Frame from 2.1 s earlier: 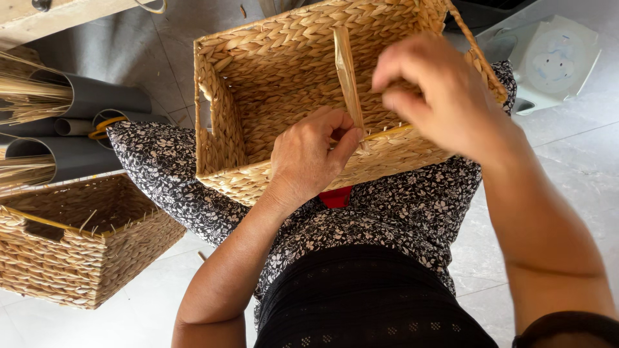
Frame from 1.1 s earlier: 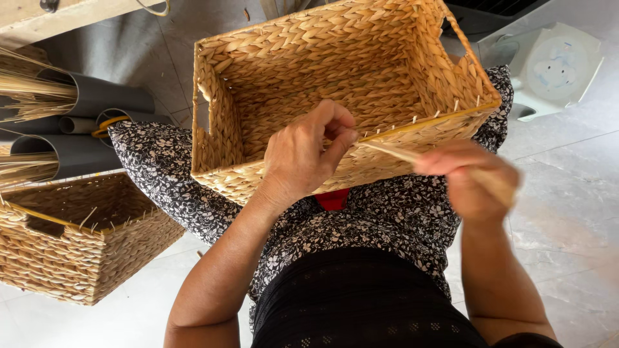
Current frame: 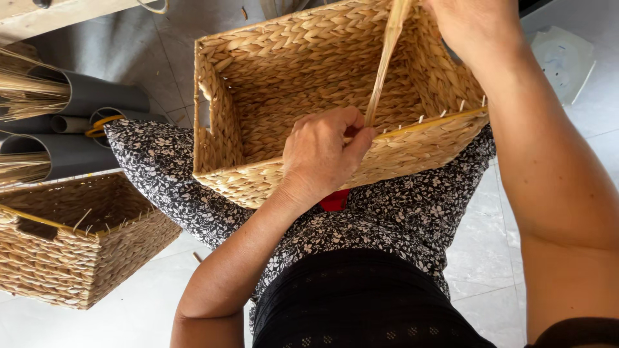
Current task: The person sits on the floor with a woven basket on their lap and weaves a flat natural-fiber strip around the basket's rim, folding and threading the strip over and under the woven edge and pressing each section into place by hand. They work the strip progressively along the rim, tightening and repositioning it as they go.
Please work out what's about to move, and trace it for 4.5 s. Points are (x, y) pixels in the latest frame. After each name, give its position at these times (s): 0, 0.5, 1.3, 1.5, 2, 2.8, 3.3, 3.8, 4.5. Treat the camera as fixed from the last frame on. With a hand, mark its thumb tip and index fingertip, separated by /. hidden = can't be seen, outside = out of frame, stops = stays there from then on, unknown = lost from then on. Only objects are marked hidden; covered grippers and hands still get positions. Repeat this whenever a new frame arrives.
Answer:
flat natural-fiber strip: (349, 50) (345, 56) (365, 66) (357, 74) (377, 152) (501, 192) (373, 43) (393, 54) (359, 80)
left hand: (370, 132)/(358, 135) (349, 133)/(349, 134) (361, 151)/(345, 137) (359, 144)/(348, 138) (356, 135)/(346, 138) (363, 145)/(361, 135) (366, 147)/(357, 135) (370, 148)/(358, 140) (366, 141)/(357, 131)

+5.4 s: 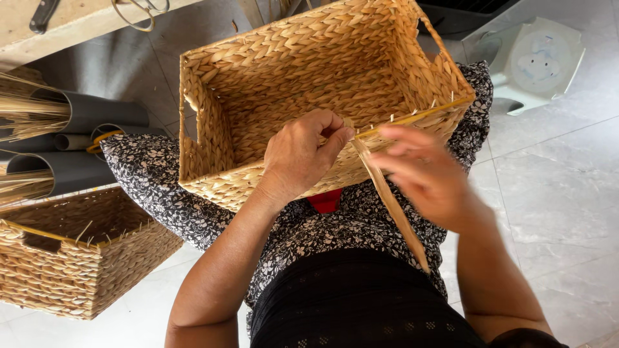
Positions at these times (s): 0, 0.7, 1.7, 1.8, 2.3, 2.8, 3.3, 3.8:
rectangular woven basket: (317, 101) (317, 99) (322, 111) (318, 110) (310, 111) (300, 111) stops
flat natural-fiber strip: (392, 203) (428, 148) (409, 33) (348, 25) (377, 37) (346, 75) (332, 103) (333, 108)
left hand: (350, 132)/(339, 135) (348, 131)/(334, 133) (365, 144)/(349, 142) (362, 137)/(354, 139) (347, 147)/(338, 140) (346, 153)/(330, 145) (333, 145)/(325, 145) (330, 138)/(324, 142)
right hand: (390, 173)/(375, 160) (411, 146)/(391, 152) (360, 68)/(352, 60) (355, 45)/outside (378, 11)/(366, 21) (342, 64)/(335, 79) (359, 94)/(357, 86) (363, 136)/(367, 130)

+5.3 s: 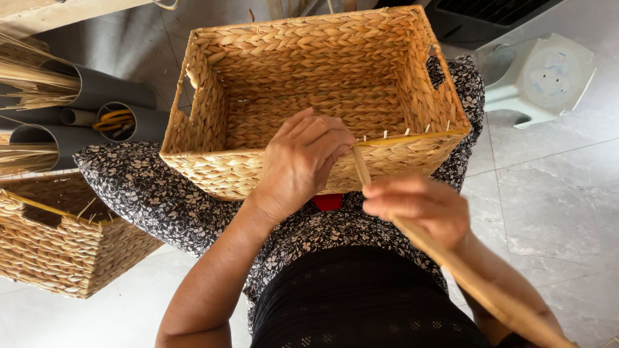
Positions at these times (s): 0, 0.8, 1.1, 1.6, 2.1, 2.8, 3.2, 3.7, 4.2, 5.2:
flat natural-fiber strip: (435, 251) (366, 59) (361, 65) (351, 75) (353, 106) (369, 211) (450, 171) (340, 45) (387, 59) (362, 98)
left hand: (347, 146)/(347, 139) (355, 133)/(342, 132) (350, 149)/(340, 137) (349, 149)/(337, 129) (355, 133)/(343, 131) (354, 130)/(339, 136) (356, 145)/(357, 136) (363, 135)/(351, 135) (360, 143)/(347, 133) (347, 135)/(337, 140)
right hand: (377, 209)/(372, 204) (372, 44)/(365, 47) (362, 41)/(351, 47) (350, 59)/(340, 68) (361, 158)/(364, 148) (368, 178)/(352, 173) (430, 179)/(416, 176) (344, 56)/(343, 21) (396, 38)/(385, 39) (388, 94)/(390, 78)

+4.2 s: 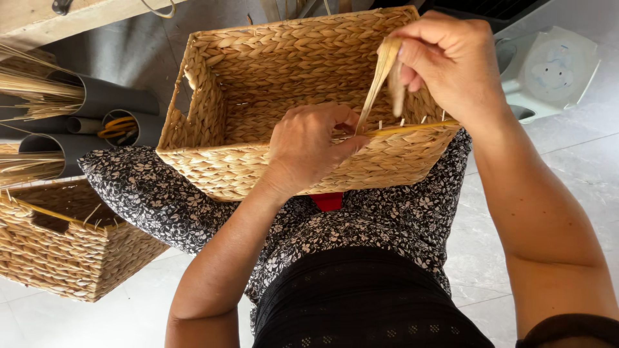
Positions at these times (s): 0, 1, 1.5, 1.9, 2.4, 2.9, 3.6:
flat natural-fiber strip: (387, 56) (363, 96) (392, 169) (375, 193) (425, 223) (362, 51) (365, 91)
left hand: (362, 142)/(349, 132) (349, 134)/(339, 139) (355, 128)/(343, 134) (355, 127)/(345, 134) (353, 143)/(353, 137) (368, 140)/(359, 137) (362, 149)/(351, 135)
right hand: (395, 36)/(385, 37) (389, 92)/(390, 75) (431, 210)/(426, 208) (369, 170)/(360, 166) (397, 206)/(393, 198) (361, 32)/outside (362, 71)/(353, 74)

